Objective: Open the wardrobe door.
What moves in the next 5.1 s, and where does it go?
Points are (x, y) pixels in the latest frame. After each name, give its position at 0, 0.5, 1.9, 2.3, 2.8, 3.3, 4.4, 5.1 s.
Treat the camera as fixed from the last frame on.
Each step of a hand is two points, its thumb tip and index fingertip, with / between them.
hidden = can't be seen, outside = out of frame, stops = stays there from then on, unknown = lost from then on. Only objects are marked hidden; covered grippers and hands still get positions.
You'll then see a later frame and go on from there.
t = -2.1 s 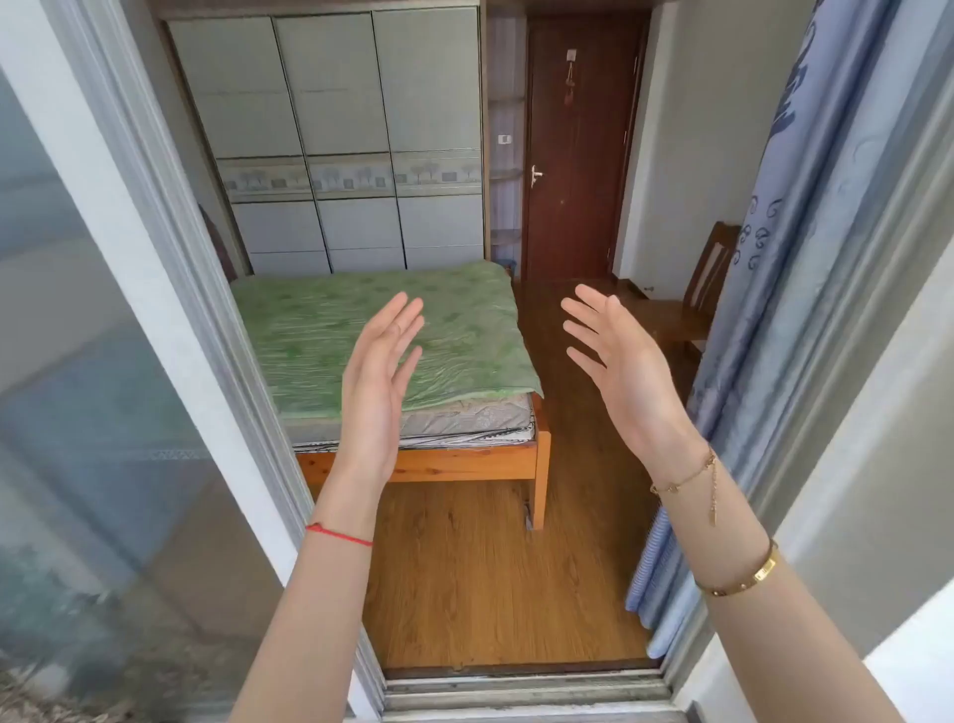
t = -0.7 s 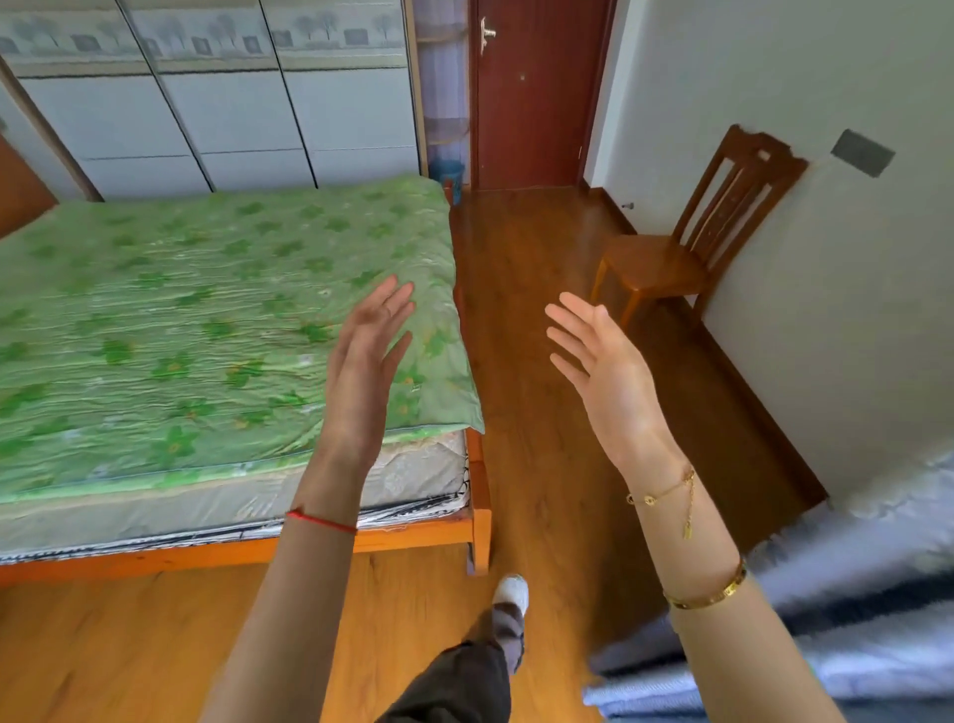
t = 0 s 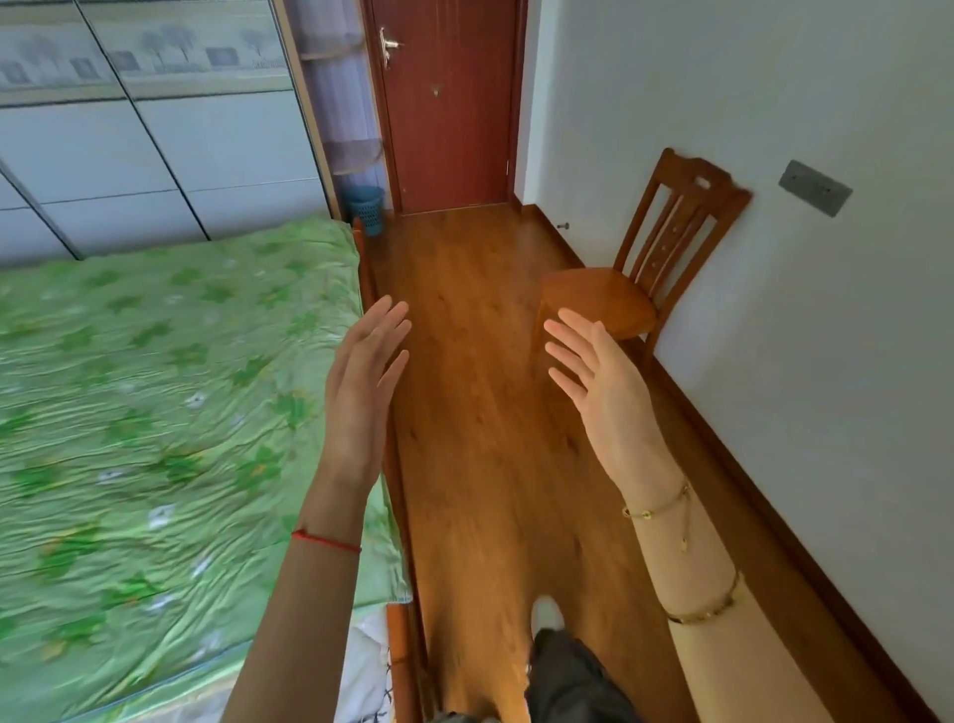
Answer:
left hand: (382, 324)/(397, 295) (464, 181)/(468, 165) (386, 70)/(390, 63) (355, 56)/(355, 50) (313, 52)/(311, 46) (264, 40)/(259, 36) (148, 48)/(139, 43) (37, 77)/(31, 78)
right hand: (594, 324)/(557, 309) (593, 168)/(565, 171) (448, 70)/(437, 72) (408, 48)/(400, 51) (360, 45)/(350, 46) (295, 26)/(286, 30) (167, 41)/(157, 46) (78, 56)/(70, 62)

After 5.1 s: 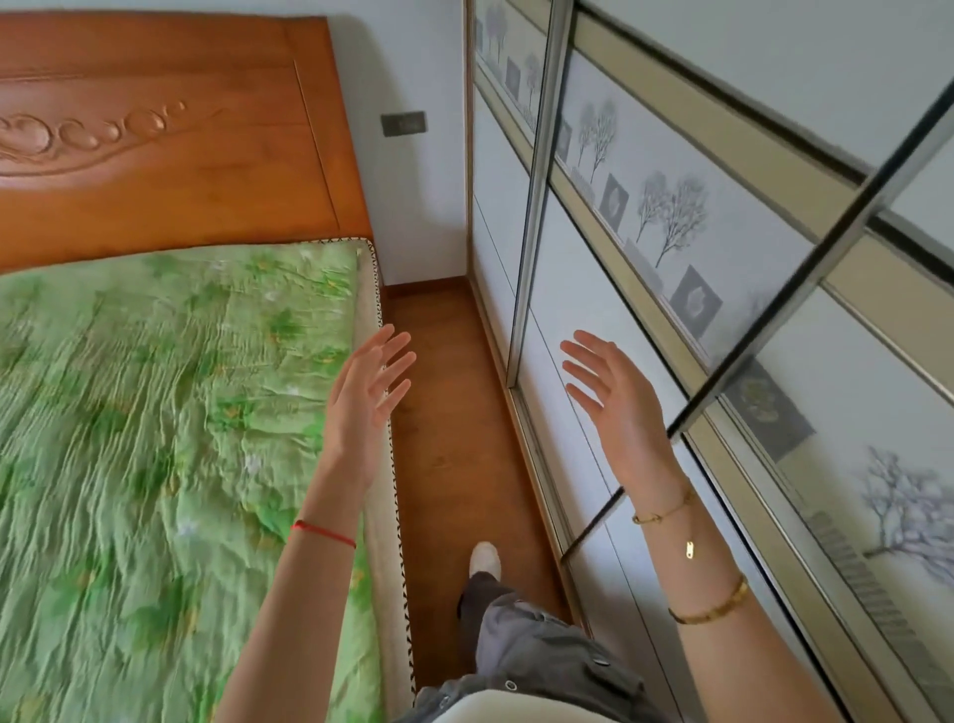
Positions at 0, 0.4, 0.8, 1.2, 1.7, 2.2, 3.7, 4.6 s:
sliding wardrobe door with tree pattern: (656, 201) (656, 201) (656, 201) (656, 201) (668, 181) (658, 175) (586, 100) (579, 84)
left hand: (376, 347)/(394, 327) (435, 207)/(452, 199) (529, 151)/(549, 149) (601, 174)/(626, 164) (655, 215)/(700, 160) (647, 229)/(697, 163) (578, 168)/(603, 146) (574, 167)/(587, 157)
right hand: (601, 345)/(574, 332) (591, 225)/(571, 223) (627, 193)/(611, 188) (645, 224)/(639, 216) (692, 247)/(701, 237) (684, 225)/(731, 211) (631, 152)/(663, 150) (601, 100)/(615, 104)

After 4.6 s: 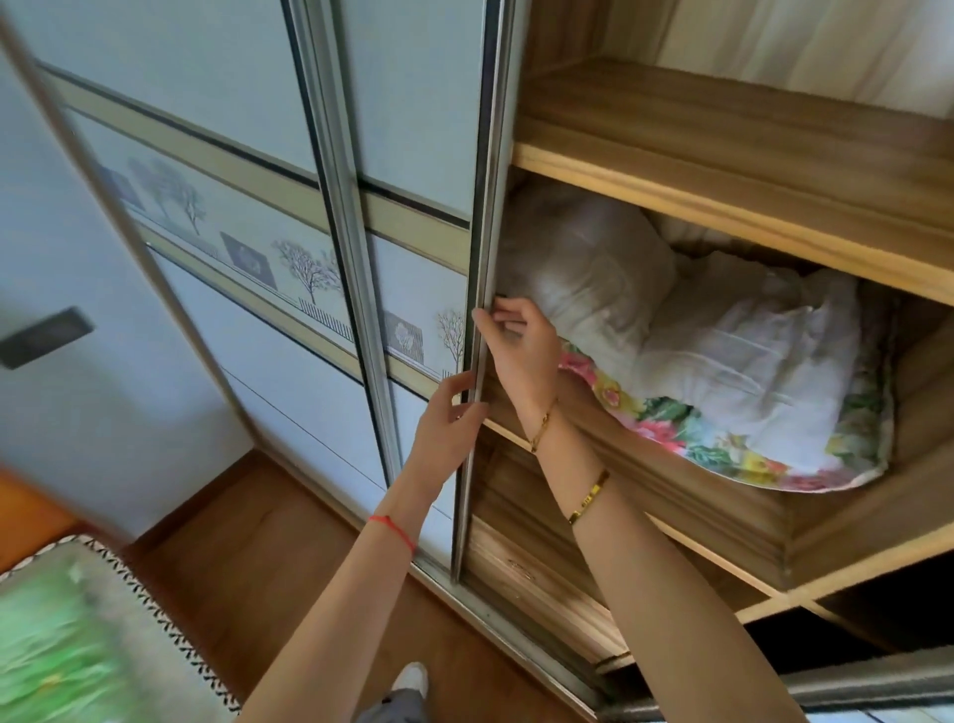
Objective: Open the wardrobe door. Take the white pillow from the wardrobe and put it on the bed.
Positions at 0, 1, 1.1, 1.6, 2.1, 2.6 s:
sliding wardrobe door with tree pattern: (420, 291) (370, 218) stops
left hand: (480, 405)/(478, 373) (403, 348)/(398, 320) (400, 348)/(396, 321) (419, 349)/(426, 329) (541, 333)/(524, 319) (566, 293)/(560, 300)
right hand: (479, 313)/(491, 306) (380, 273)/(388, 260) (377, 274)/(386, 259) (436, 299)/(436, 290) (636, 378)/(635, 380) (683, 356)/(671, 380)

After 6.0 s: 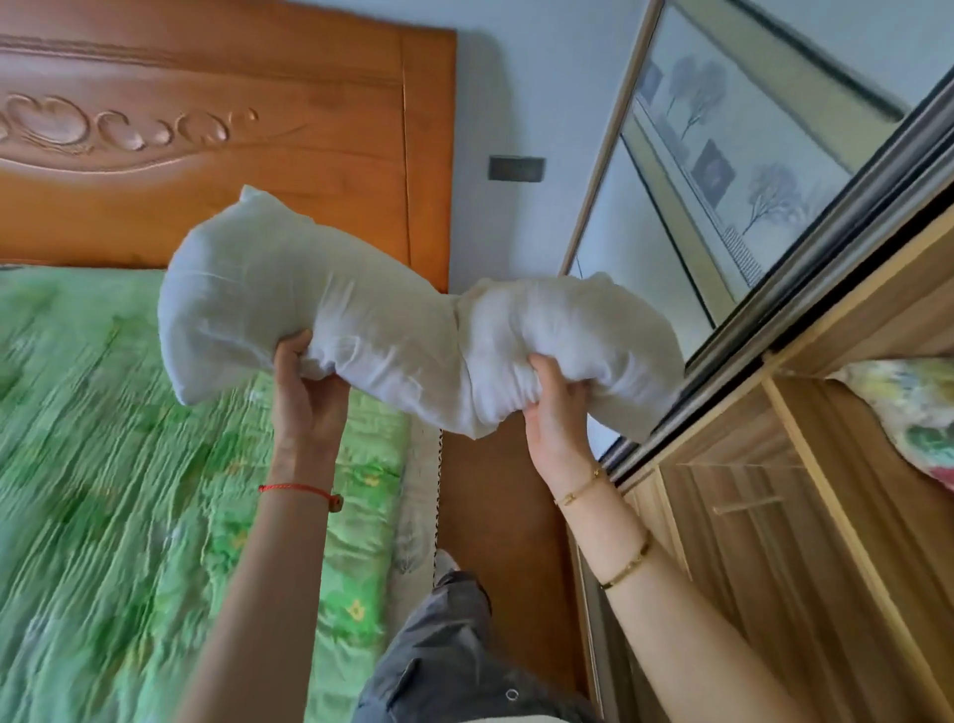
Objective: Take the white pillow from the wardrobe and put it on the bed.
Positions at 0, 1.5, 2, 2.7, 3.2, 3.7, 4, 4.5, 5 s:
white pillow: (432, 340) (243, 201) (253, 250) (261, 323) (260, 314) (261, 329) (261, 311) (278, 303) (280, 313)
left hand: (315, 335)/(332, 315) (154, 201)/(159, 196) (172, 252)/(178, 245) (166, 346)/(150, 357) (198, 290)/(185, 278) (206, 279)/(206, 268) (196, 264)/(203, 255) (199, 269)/(175, 258) (231, 340)/(230, 358)
right hand: (524, 359)/(530, 346) (296, 188)/(298, 201) (294, 241)/(294, 233) (283, 347)/(285, 363) (313, 271)/(317, 271) (323, 282)/(329, 277) (328, 265)/(325, 261) (358, 280)/(366, 271) (347, 328)/(383, 336)

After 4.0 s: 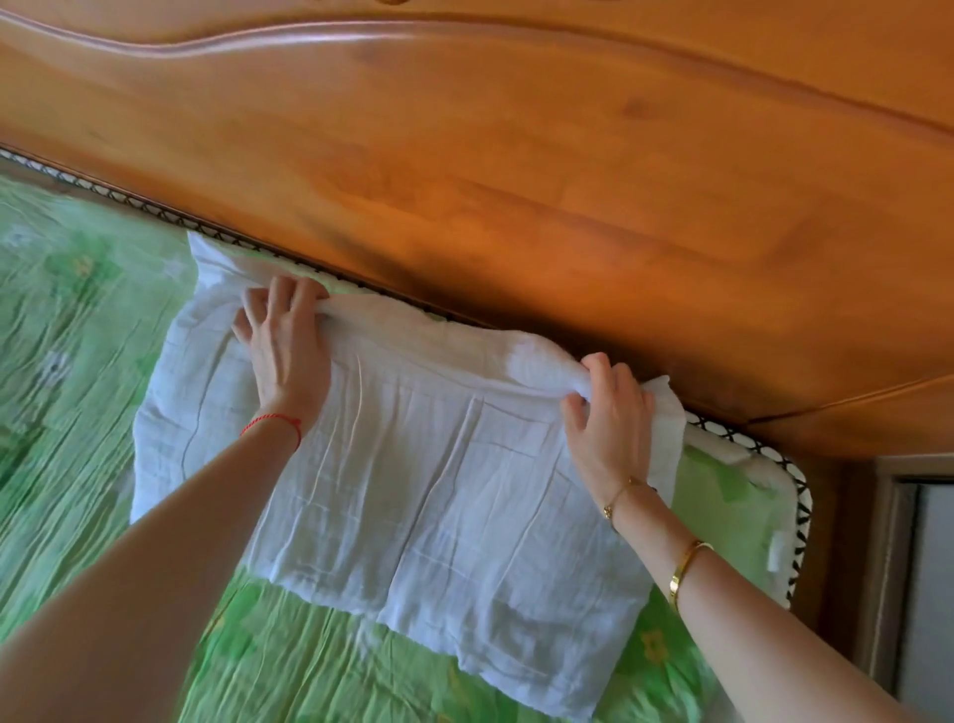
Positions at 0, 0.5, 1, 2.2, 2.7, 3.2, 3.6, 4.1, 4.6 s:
white pillow: (410, 462) (448, 451) (447, 445) (456, 464) (444, 474) (436, 491) (441, 476) stops
left hand: (296, 330)/(316, 303) (298, 357)/(251, 320) (341, 512)/(339, 519) (273, 494)/(286, 503) (252, 526)/(236, 520) (371, 475)/(359, 416) (377, 446)/(376, 388) (350, 374)/(349, 327) (380, 495)/(377, 433)
right hand: (586, 395)/(582, 379) (651, 462)/(677, 437) (588, 584)/(659, 605) (517, 619)/(499, 637) (506, 637)/(498, 656) (508, 517)/(522, 479) (546, 490)/(587, 438) (528, 437)/(555, 390) (517, 552)/(546, 491)

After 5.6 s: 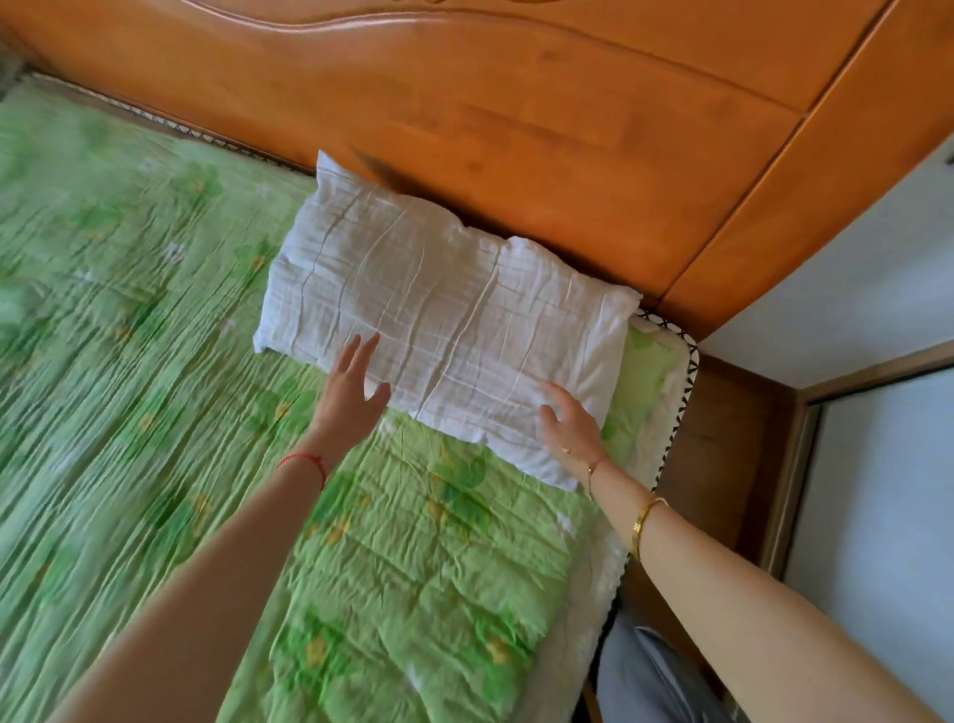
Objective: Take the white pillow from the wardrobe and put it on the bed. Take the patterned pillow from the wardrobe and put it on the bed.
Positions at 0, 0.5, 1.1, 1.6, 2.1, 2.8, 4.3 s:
left hand: (385, 384)/(374, 333) (427, 426)/(414, 362) outside unknown
right hand: (545, 404)/(544, 383) (630, 441)/(620, 406) outside unknown

